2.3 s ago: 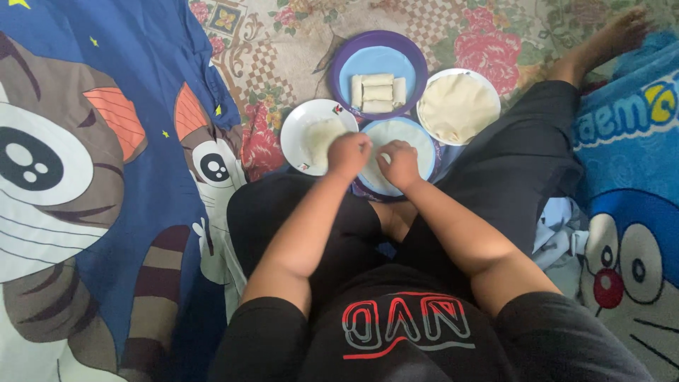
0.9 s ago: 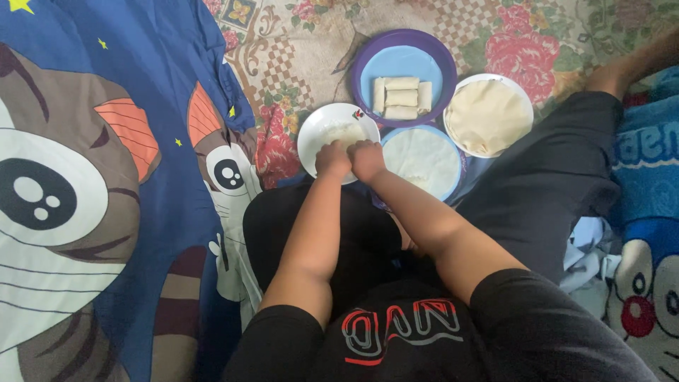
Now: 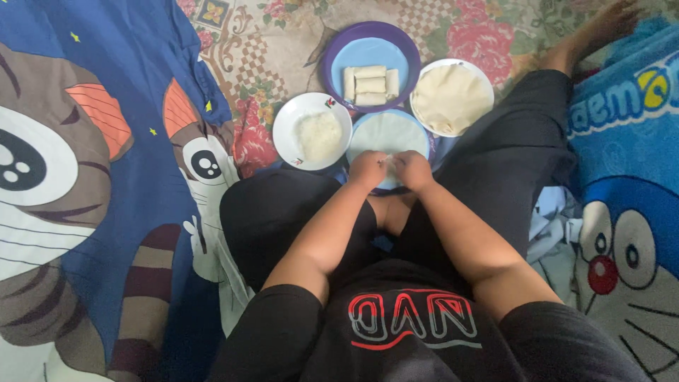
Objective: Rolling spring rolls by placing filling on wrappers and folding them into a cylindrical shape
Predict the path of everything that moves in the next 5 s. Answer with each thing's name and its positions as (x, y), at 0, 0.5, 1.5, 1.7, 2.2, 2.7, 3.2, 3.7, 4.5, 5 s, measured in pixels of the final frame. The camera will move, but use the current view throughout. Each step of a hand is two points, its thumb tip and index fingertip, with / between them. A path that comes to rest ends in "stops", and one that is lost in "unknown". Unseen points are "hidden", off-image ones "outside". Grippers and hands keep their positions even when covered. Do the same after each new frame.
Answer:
thin spring roll wrapper: (388, 141) (388, 141) (388, 141) (388, 141) (390, 143) (389, 144) (381, 143) (374, 143) (383, 140) (383, 144)
left hand: (385, 157)/(387, 153) (376, 161)/(377, 151) (372, 154)/(372, 155) (359, 148)/(360, 147) (370, 157)/(370, 152) (358, 155)/(357, 153) (357, 157)/(346, 157) (358, 158)/(351, 162) (378, 161)/(383, 148) (372, 160)/(374, 150)
right hand: (393, 160)/(393, 158) (389, 164)/(387, 160) (399, 153)/(400, 152) (417, 150)/(417, 148) (419, 156)/(426, 150) (416, 159)/(426, 157) (400, 150)/(402, 149) (378, 163)/(381, 159) (390, 161)/(385, 150) (386, 169)/(392, 155)

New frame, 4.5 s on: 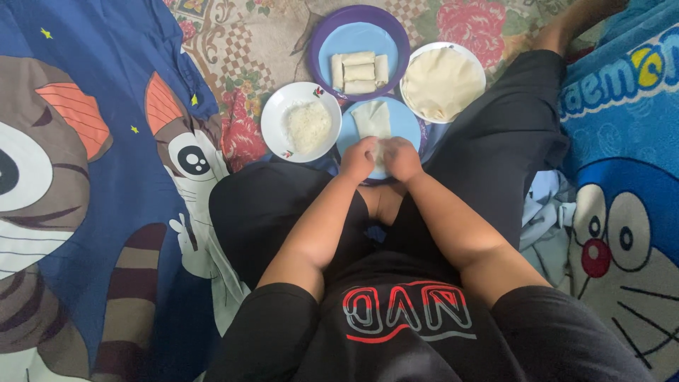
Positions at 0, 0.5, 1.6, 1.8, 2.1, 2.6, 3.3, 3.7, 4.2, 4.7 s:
left hand: (370, 151)/(375, 138) (365, 150)/(366, 140) (358, 150)/(361, 136) (363, 156)/(369, 145) (359, 161)/(356, 148) (362, 157)/(364, 140) (368, 153)/(372, 150) (362, 150)/(365, 146) (365, 151)/(363, 142) (365, 153)/(362, 137)
right hand: (383, 151)/(377, 139) (379, 159)/(384, 144) (379, 157)/(375, 150) (382, 159)/(375, 148) (384, 164)/(374, 149) (385, 165)/(374, 150) (383, 156)/(379, 151) (377, 172)/(380, 147) (377, 156)/(378, 149) (377, 164)/(375, 157)

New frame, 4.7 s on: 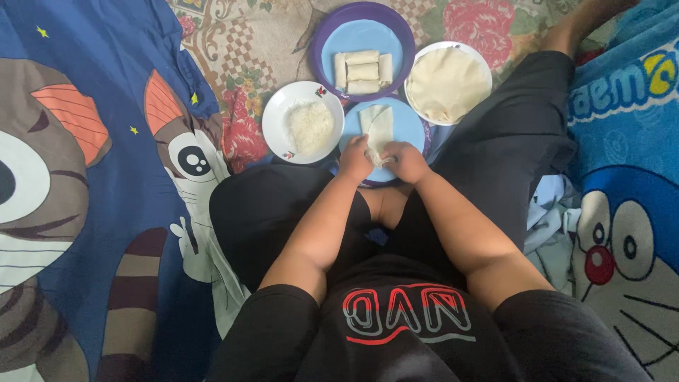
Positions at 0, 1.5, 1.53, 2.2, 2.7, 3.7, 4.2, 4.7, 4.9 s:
left hand: (368, 153)/(365, 135) (374, 152)/(369, 146) (374, 152)/(368, 144) (375, 152)/(374, 153) (373, 157)/(374, 152) (374, 158)/(372, 146) (375, 158)/(372, 153) (375, 156)/(376, 146) (374, 152)/(373, 145)
right hand: (380, 164)/(378, 156) (385, 148)/(387, 142) (386, 148)/(387, 141) (387, 154)/(383, 149) (379, 158)/(382, 152) (381, 164)/(382, 155) (380, 154)/(381, 150) (385, 152)/(386, 150) (383, 150)/(384, 145)

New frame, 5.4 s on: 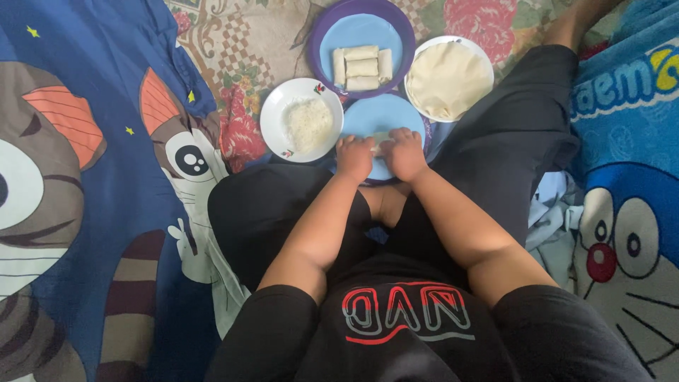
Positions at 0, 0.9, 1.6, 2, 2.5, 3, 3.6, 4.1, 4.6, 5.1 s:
thin spring roll wrapper: (379, 143) (369, 143) (380, 145) (383, 149) (382, 148) (381, 146) (384, 146) (386, 135) (391, 118) (402, 65)
left hand: (373, 152)/(369, 150) (377, 140)/(372, 143) (389, 143)/(386, 137) (390, 149)/(388, 141) (391, 145)/(388, 140) (392, 145)/(389, 140) (395, 144)/(391, 141) (390, 146)/(385, 142) (391, 135)/(382, 132) (381, 129)/(374, 127)
right hand: (382, 148)/(385, 146) (370, 148)/(374, 150) (394, 135)/(389, 118) (383, 145)/(386, 133) (399, 126)/(398, 125) (392, 133)/(387, 131) (402, 121)/(399, 122) (388, 128)/(390, 123) (390, 114)/(395, 115) (399, 60)/(402, 54)

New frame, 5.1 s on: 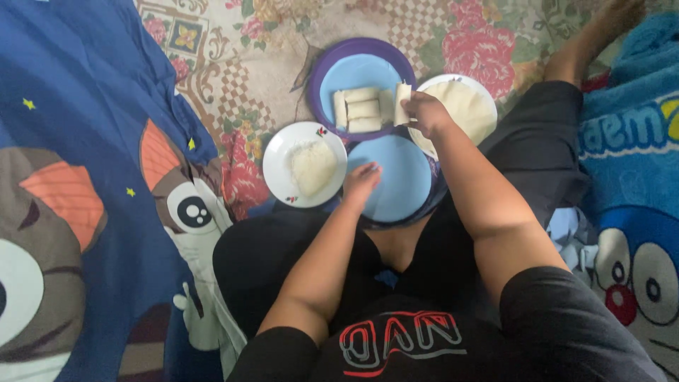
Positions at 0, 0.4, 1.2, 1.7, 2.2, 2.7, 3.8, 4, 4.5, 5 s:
thin spring roll wrapper: (402, 105) (388, 74) (359, 84) (359, 85) (366, 77) stops
thin spring roll wrapper: (459, 112) (459, 112) (459, 112) (459, 112) (459, 112) (459, 112) (455, 107) (454, 106) (457, 106) (436, 126)
left hand: (384, 167)/(376, 163) (390, 171)/(386, 168) (372, 135)/(371, 131) (373, 140)/(373, 136) (374, 148)/(372, 141) (387, 175)/(383, 166) (389, 187)/(386, 181) (389, 187)/(386, 180) (390, 186)/(387, 179) (372, 166)/(373, 170)
right hand: (399, 101)/(402, 94) (390, 69)/(391, 62) (359, 78)/(358, 76) (363, 76)/(359, 74) (375, 90)/(376, 88) (408, 159)/(406, 149) (446, 136)/(453, 132) (455, 126)/(455, 125) (461, 127)/(458, 128) (416, 160)/(410, 154)

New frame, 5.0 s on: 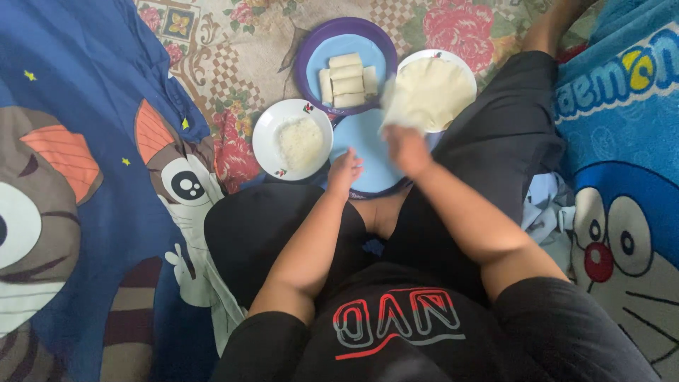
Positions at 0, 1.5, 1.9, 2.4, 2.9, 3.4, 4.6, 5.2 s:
thin spring roll wrapper: (408, 105) (356, 104) (354, 109) (341, 111) (331, 123) (328, 122) (330, 131) (330, 130)
left hand: (350, 147)/(354, 154) (362, 107)/(359, 94) (360, 113)/(357, 101) (346, 113)/(341, 101) (336, 123)/(330, 111) (332, 123)/(324, 110) (334, 133)/(329, 121) (335, 134)/(330, 122)
right hand: (391, 140)/(386, 134) (352, 197)/(344, 178) (350, 194)/(342, 177) (357, 183)/(350, 162) (357, 169)/(367, 142) (372, 170)/(371, 161) (374, 156)/(372, 138) (387, 154)/(396, 149)

